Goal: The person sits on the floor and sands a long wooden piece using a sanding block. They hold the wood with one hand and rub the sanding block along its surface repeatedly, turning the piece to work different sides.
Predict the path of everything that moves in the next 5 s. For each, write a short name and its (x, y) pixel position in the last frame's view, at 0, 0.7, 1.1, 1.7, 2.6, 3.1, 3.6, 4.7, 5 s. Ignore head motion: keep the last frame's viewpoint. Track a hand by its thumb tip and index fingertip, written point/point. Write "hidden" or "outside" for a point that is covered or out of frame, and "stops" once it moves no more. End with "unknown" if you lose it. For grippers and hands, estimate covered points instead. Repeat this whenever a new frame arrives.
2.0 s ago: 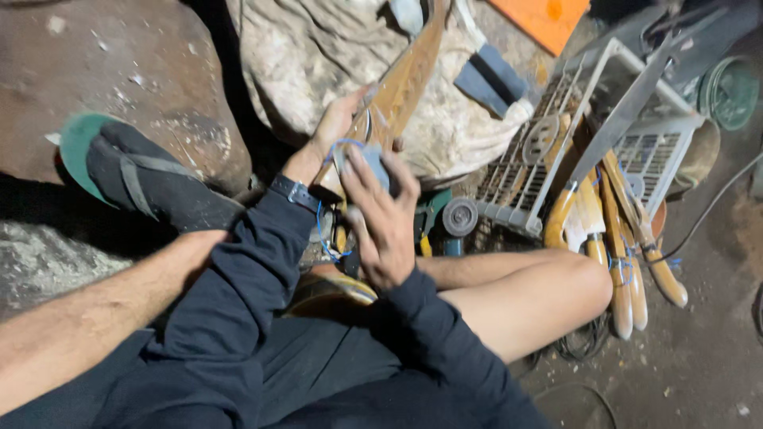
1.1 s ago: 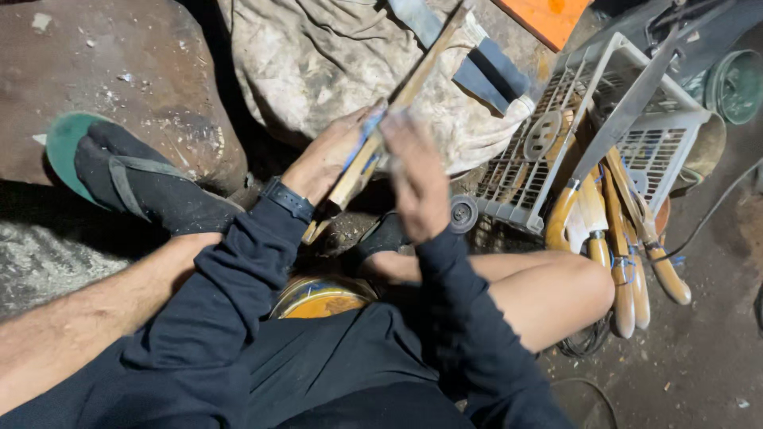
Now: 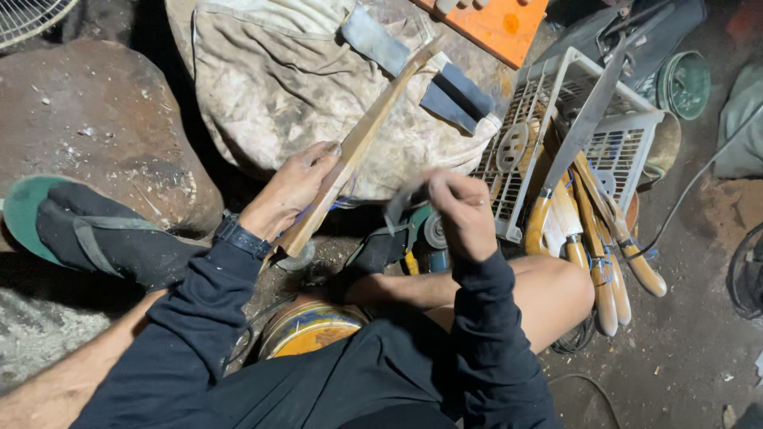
long carved wooden sheath with blue cord: (355, 145) (351, 155) (361, 149) (352, 128) (351, 143) (344, 109) (314, 110) (338, 133) (332, 135)
small grey-blue sandpaper piece: (408, 197) (358, 132) (415, 112) (317, 188) (380, 110) (370, 139) stops
left hand: (333, 155)/(338, 147) (327, 166)/(333, 155) (330, 161)/(345, 155) (316, 131)/(350, 155) (320, 136)/(358, 164) (320, 131)/(317, 117) (291, 111)/(305, 101) (297, 143)/(340, 159) (290, 145)/(331, 161)
right hand: (412, 181)/(391, 176) (373, 151)/(366, 118) (421, 140)/(421, 108) (331, 234)/(310, 197) (390, 141)/(387, 112) (338, 247)/(331, 205) (323, 302)/(302, 275) (357, 166)/(345, 132) (349, 201)/(335, 171)

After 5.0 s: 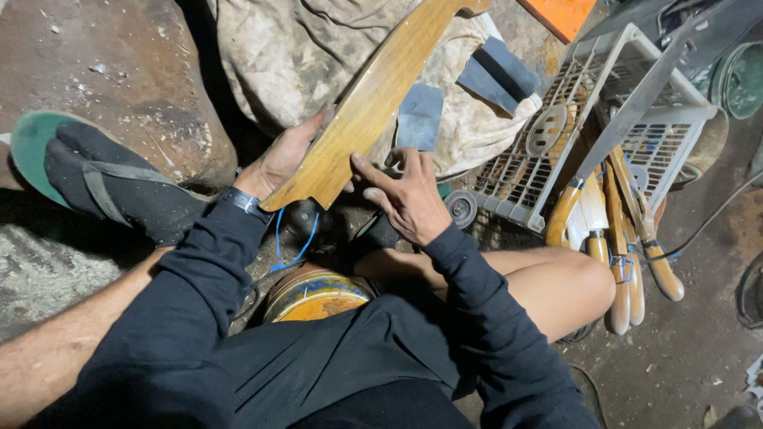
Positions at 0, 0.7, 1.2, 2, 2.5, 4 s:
long carved wooden sheath with blue cord: (372, 101) (372, 95) (389, 89) (388, 94) (397, 88) (419, 123)
small grey-blue sandpaper piece: (418, 117) (424, 101) (315, 177) (312, 161) (364, 110) outside
left hand: (325, 105)/(366, 129) (329, 100)/(372, 125) (349, 86)/(385, 108) (344, 99)/(379, 129) (344, 106)/(376, 132) (400, 185)/(417, 185)
right hand: (380, 178)/(371, 143) (429, 136)/(434, 106) (340, 192)/(318, 149) (349, 202)/(321, 167) (383, 175)/(360, 137) (482, 24)/outside

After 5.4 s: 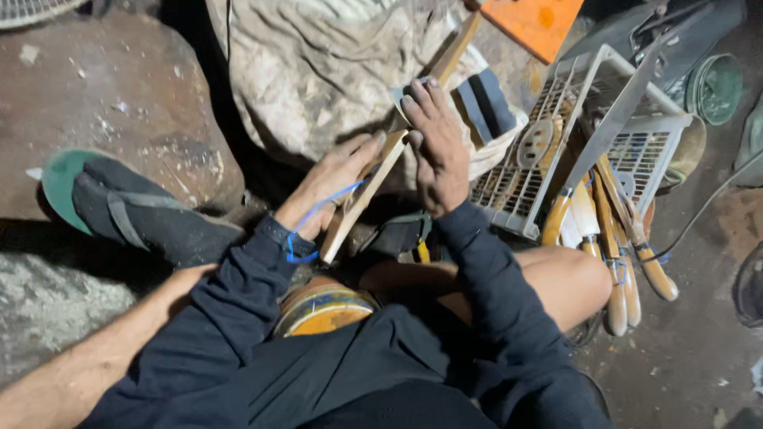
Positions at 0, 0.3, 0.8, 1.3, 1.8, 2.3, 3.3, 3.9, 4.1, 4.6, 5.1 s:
long carved wooden sheath with blue cord: (396, 141) (407, 127) (389, 161) (401, 169) (381, 143) (381, 146) (366, 134) (364, 137) (371, 130) (365, 126) (358, 128)
small grey-blue sandpaper piece: (411, 95) (375, 146) (439, 81) (474, 55) (399, 138) (424, 101) (393, 124) (382, 103) (408, 147) (383, 148) (373, 124)
left hand: (376, 151)/(384, 160) (374, 157)/(383, 164) (367, 168)/(377, 179) (380, 172)/(382, 170) (357, 159)/(348, 150) (356, 168)/(348, 152) (338, 179)/(338, 126) (332, 175)/(338, 125) stops
right hand: (396, 163)/(383, 117) (393, 198)/(375, 166) (453, 109)/(449, 82) (487, 49)/(484, 49) (406, 177)/(402, 133) (417, 150)/(419, 111) (387, 136)/(385, 109) (385, 135)/(377, 113) (406, 158)/(401, 134) (375, 174)/(373, 141) (372, 146)/(365, 120)

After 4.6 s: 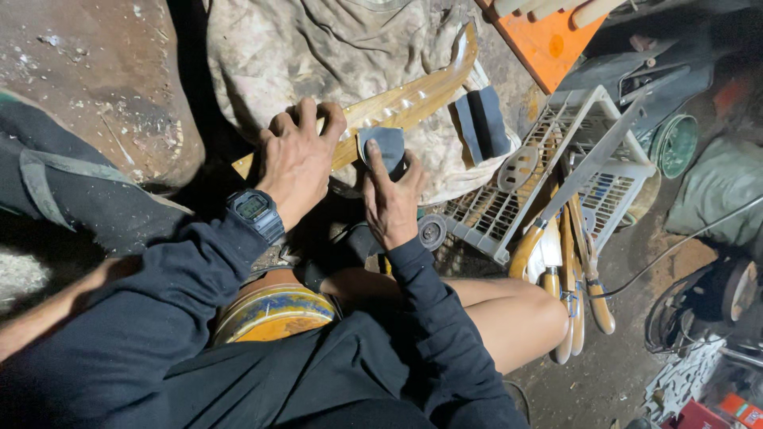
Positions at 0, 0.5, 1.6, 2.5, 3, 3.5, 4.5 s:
long carved wooden sheath with blue cord: (367, 119) (358, 118) (380, 114) (377, 128) (383, 127) (379, 133) (364, 114)
small grey-blue sandpaper piece: (381, 148) (383, 118) (365, 123) (436, 122) (468, 77) (453, 106) (488, 125)
left hand: (314, 162)/(331, 106) (314, 162)/(330, 109) (315, 157)/(326, 118) (320, 172)/(330, 121) (324, 174)/(330, 125) (324, 174)/(333, 124) (274, 68)/(360, 50)
right hand: (365, 174)/(373, 137) (370, 142)/(369, 111) (349, 152)/(348, 122) (415, 141)/(435, 107) (469, 118)/(467, 63) (461, 121)/(467, 72) (530, 172)/(545, 137)

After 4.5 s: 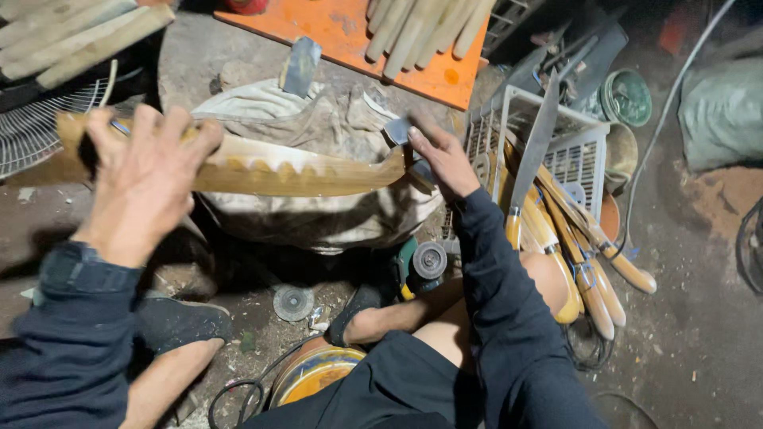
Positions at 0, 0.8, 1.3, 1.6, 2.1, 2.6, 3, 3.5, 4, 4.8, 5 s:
long carved wooden sheath with blue cord: (244, 167) (260, 123) (276, 104) (253, 84) (278, 249) (296, 237) (299, 232) (285, 116) (293, 109) (278, 223) (281, 218)
small grey-blue sandpaper piece: (399, 130) (397, 114) (397, 114) (397, 114) (397, 114) (375, 101) (342, 177) (341, 166) (343, 166) (326, 168) (323, 176)
left hand: (174, 170)/(213, 134) (186, 119)/(225, 77) (145, 98)/outside (66, 76)/(9, 29) (267, 158)/(253, 150) (286, 162)/(268, 144) (284, 165)/(267, 141) (286, 162)/(294, 126) (318, 131)/(291, 116) (293, 163)/(282, 133) (287, 161)/(278, 129)
right hand: (410, 141)/(410, 113) (411, 174)/(428, 160) (437, 181)/(441, 171) (407, 195)/(409, 184) (366, 178)/(368, 164) (376, 113)/(373, 89) (336, 192)/(326, 162) (333, 170)/(337, 151) (327, 181)/(335, 153) (316, 193)/(302, 158) (317, 187)/(294, 153)

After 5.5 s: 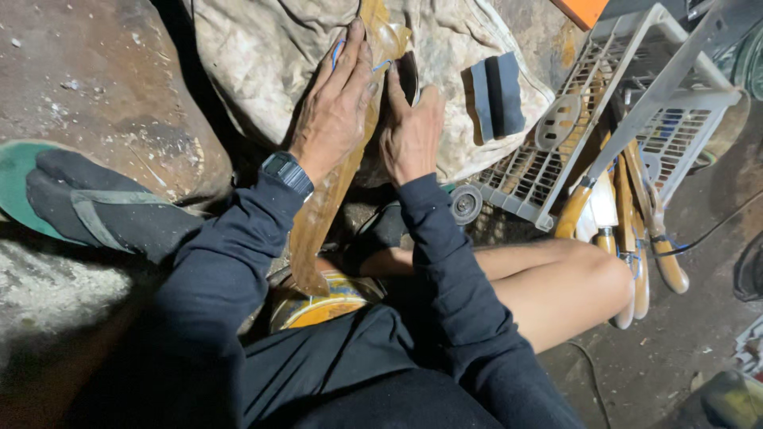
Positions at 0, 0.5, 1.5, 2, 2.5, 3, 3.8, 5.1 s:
long carved wooden sheath with blue cord: (340, 167) (342, 171) (341, 165) (338, 171) (340, 163) (344, 155) (415, 68) (312, 129)
small grey-blue sandpaper piece: (407, 77) (395, 105) (394, 83) (394, 105) (382, 101) (388, 77) (475, 113) (438, 56)
left hand: (364, 93)/(365, 42) (364, 91)/(363, 44) (355, 87)/(363, 40) (348, 89)/(363, 49) (350, 90)/(363, 53) (348, 85)/(360, 56) (385, 128)/(424, 83) (394, 116)/(394, 104)
right hand: (396, 129)/(392, 75) (392, 128)/(386, 76) (408, 146)/(377, 91) (373, 135)/(393, 90) (372, 120)/(379, 81) (372, 120)/(375, 86) (449, 138)/(465, 101) (428, 62)/(428, 30)

